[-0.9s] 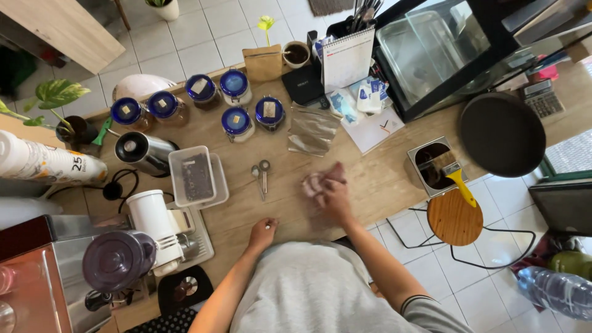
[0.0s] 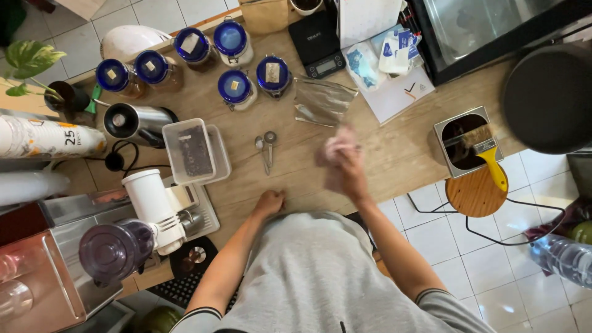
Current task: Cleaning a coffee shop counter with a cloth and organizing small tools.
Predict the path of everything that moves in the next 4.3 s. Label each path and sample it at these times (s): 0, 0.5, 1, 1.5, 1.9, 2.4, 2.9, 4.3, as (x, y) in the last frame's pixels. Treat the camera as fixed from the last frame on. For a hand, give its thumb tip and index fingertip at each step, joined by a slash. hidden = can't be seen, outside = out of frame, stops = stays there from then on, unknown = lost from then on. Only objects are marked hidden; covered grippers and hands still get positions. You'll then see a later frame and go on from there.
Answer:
pink checkered cloth: (338, 154) (299, 132) (308, 129) (381, 142) (386, 157) (328, 171) (316, 151) (319, 160)
right hand: (340, 163)/(333, 153) (299, 157)/(292, 139) (316, 150)/(315, 132) (377, 157)/(385, 144) (372, 168)/(385, 162) (330, 188)/(334, 178) (323, 179)/(318, 162) (324, 179)/(320, 166)

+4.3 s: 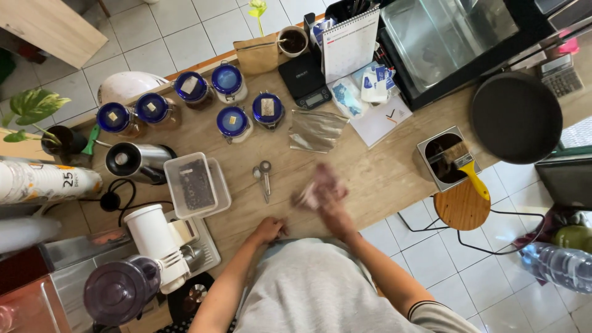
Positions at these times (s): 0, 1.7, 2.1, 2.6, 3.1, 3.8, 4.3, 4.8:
pink checkered cloth: (317, 189) (318, 210) (376, 174) (325, 185) (371, 151) (341, 179) (379, 148) (305, 164)
clear plastic bag: (315, 130) (315, 130) (315, 130) (315, 130) (315, 130) (320, 122) (323, 119) (308, 194)
left hand: (285, 222)/(287, 232) (288, 219)/(287, 232) (287, 218)/(288, 231) (287, 219)/(288, 230) (287, 219)/(289, 227) (306, 113)/(298, 111) (303, 109)/(302, 111) (297, 167)/(301, 165)
right hand: (324, 207)/(318, 195) (300, 221)/(309, 222) (368, 163)/(372, 167) (320, 207)/(328, 186) (352, 168)/(367, 155) (348, 194)/(349, 189) (379, 168)/(386, 154) (315, 187)/(317, 170)

